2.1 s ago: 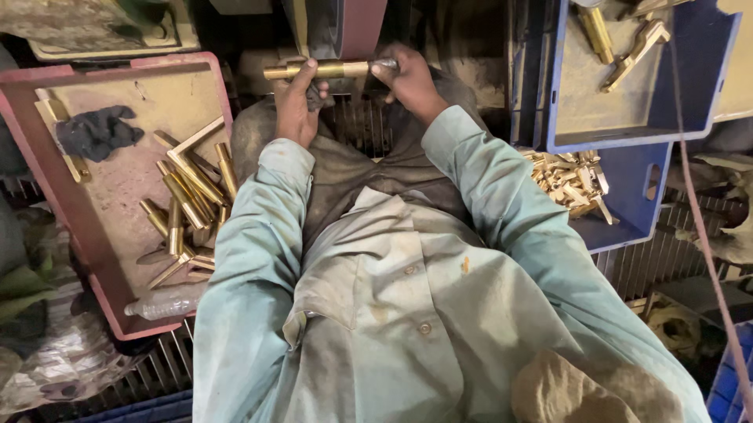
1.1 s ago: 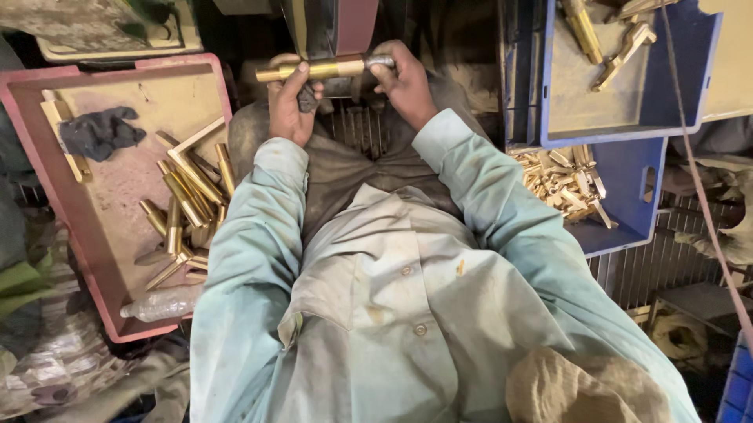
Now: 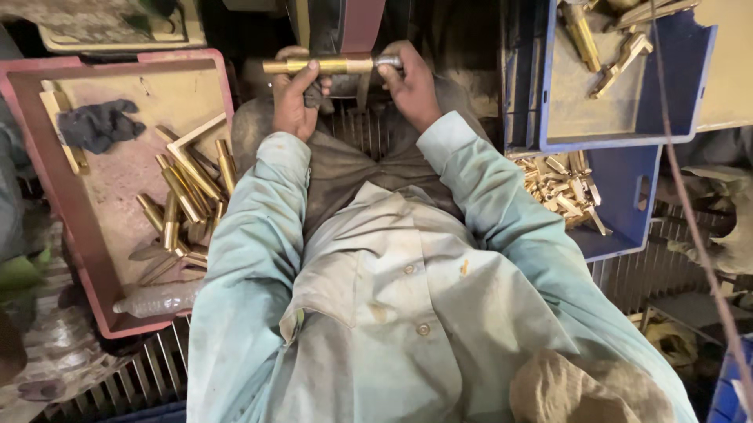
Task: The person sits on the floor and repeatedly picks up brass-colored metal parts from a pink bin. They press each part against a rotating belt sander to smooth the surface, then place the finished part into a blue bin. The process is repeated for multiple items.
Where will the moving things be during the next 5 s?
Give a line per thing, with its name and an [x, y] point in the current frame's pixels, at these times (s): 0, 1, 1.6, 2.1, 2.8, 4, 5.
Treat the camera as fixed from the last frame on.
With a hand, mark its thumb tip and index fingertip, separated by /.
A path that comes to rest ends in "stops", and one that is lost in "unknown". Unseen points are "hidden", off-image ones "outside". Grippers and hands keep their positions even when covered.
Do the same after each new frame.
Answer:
L-shaped brass handle: [320, 66] [317, 66] [318, 58] [313, 54] [317, 63] [282, 93] [273, 145]
small dark gray rag: [314, 95] [316, 91] [312, 87] [307, 85] [313, 91] [274, 126] [278, 167]
short steel rod: [387, 61] [376, 65] [388, 51] [383, 47] [373, 56] [357, 80] hidden
left hand: [313, 62]/[304, 50] [310, 50]/[299, 57] [313, 54]/[303, 47] [306, 56]/[294, 39] [309, 53]/[306, 54] [268, 92]/[268, 79] [283, 141]/[276, 129]
right hand: [381, 67]/[384, 57] [376, 51]/[378, 59] [380, 49]/[383, 47] [380, 52]/[382, 37] [377, 45]/[377, 55] [356, 84]/[357, 74] [298, 137]/[301, 138]

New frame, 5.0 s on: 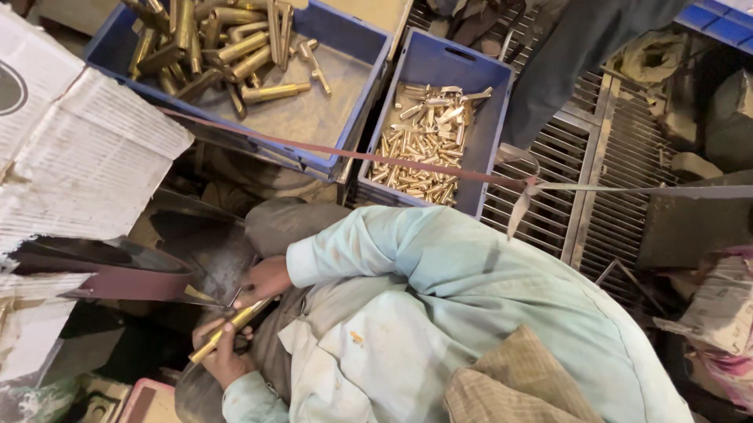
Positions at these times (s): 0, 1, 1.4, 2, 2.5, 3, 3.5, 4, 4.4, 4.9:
L-shaped brass handle: [228, 330] [233, 318] [242, 259] [243, 244] [236, 231] [238, 234] [225, 243] [210, 291] [203, 308] [222, 293]
small dark gray rag: [240, 342] [243, 331] [235, 285] [224, 285] [228, 275] [237, 269] [225, 275] [222, 307] [212, 324] [234, 306]
short steel rod: hidden hidden hidden [269, 245] [256, 201] [253, 201] [235, 209] [224, 242] [239, 264] hidden
left hand: [223, 327]/[214, 325] [219, 313]/[211, 308] [201, 274]/[203, 266] [201, 272]/[199, 265] [200, 263]/[201, 259] [209, 258]/[213, 255] [201, 268]/[194, 263] [184, 301]/[195, 298] [174, 318]/[186, 307] [196, 293]/[212, 288]
right hand: [237, 307]/[251, 294] [252, 295]/[257, 286] [266, 261]/[250, 255] [273, 254]/[255, 241] [256, 209]/[252, 205] [248, 206]/[248, 203] [235, 213]/[229, 207] [213, 235]/[220, 234] [236, 275]/[241, 262] [266, 279]/[237, 274]

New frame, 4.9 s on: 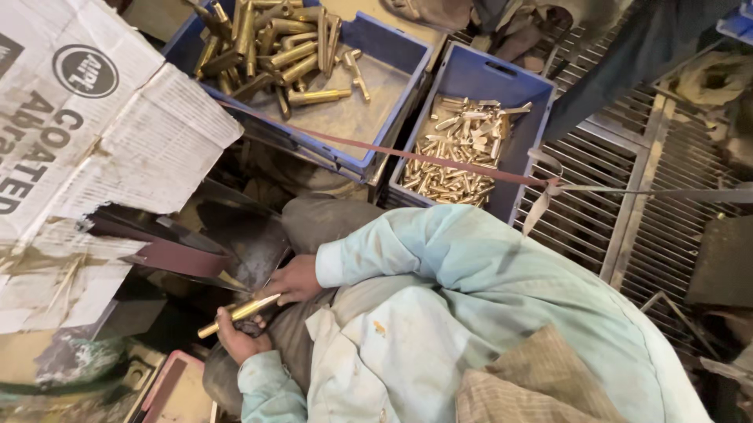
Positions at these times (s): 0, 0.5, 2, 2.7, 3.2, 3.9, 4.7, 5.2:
L-shaped brass handle: [238, 315] [241, 331] [252, 390] [254, 404] stops
small dark gray rag: [251, 327] [254, 343] outside [263, 298] [299, 282] [304, 284] stops
left hand: [218, 311]/[232, 307] [217, 331]/[231, 326] [227, 414]/outside [265, 297]/[254, 281] [295, 276]/[291, 265] stops
right hand: [283, 302]/[258, 296] [281, 319]/[265, 315] [304, 274]/[301, 265] [305, 267]/[298, 260] [306, 260]/[301, 254] [303, 264]/[301, 257] [302, 258]/[304, 254] [305, 257]/[302, 251]

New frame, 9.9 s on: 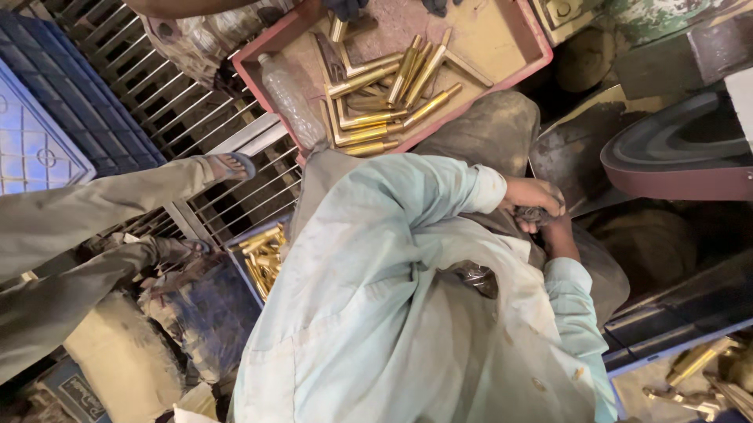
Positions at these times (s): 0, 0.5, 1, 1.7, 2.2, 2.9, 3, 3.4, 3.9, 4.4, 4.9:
L-shaped brass handle: [695, 361] [695, 361] [695, 361] [695, 361] [695, 361] [695, 361] [695, 361] [695, 361] [695, 361] [695, 361] [723, 353]
small dark gray rag: [533, 214] [527, 213] [530, 205] [580, 179] [570, 176] [585, 185] [589, 185] [600, 194] [585, 186] [577, 183] [587, 168]
short steel rod: hidden hidden hidden [578, 175] [682, 290] [643, 260] [641, 260] [653, 272] [673, 300] [684, 308] [695, 316]
left hand: [559, 213]/[562, 211] [551, 215]/[560, 215] [555, 204]/[562, 204] [592, 177]/[601, 179] [585, 174]/[594, 172] [594, 185]/[604, 181] [598, 186]/[607, 182] [609, 194]/[622, 188] [598, 187]/[599, 185] [595, 182]/[593, 178] [600, 169]/[599, 166]
right hand: [526, 201]/[531, 197] [522, 198]/[527, 194] [527, 194]/[532, 190] [571, 175]/[576, 169] [675, 283]/[688, 286] [635, 263]/[639, 266] [633, 261]/[635, 264] [649, 271]/[649, 275] [677, 291]/[670, 294] [680, 254]/[692, 261] [636, 239]/[652, 236]

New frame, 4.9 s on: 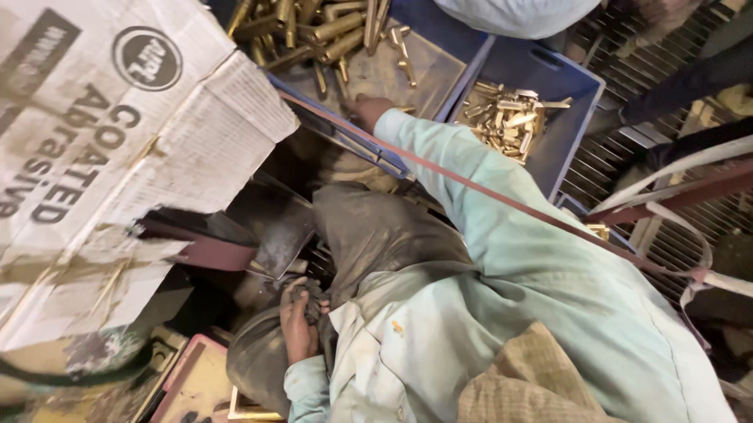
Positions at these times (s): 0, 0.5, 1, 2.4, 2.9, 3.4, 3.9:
L-shaped brass handle: [398, 110] [379, 140] [298, 297] [318, 360] [316, 365] [300, 354] [288, 355]
small dark gray rag: [308, 301] [291, 301] [315, 286] [295, 348] [293, 356] [281, 349] [277, 354]
short steel rod: [389, 74] [391, 57] [314, 205] hidden [319, 306] [298, 301] [293, 303]
left hand: [303, 293]/[304, 279] [294, 297]/[275, 277] [326, 290]/[298, 271] [276, 353]/[263, 336] [274, 360]/[261, 341] [265, 337]/[256, 326] [263, 342]/[255, 331]
right hand: [355, 116]/[344, 102] [376, 82]/[371, 55] [304, 221]/[296, 208] [306, 337]/[302, 314] [307, 344]/[299, 323] [294, 323]/[294, 307] [288, 325]/[288, 312]

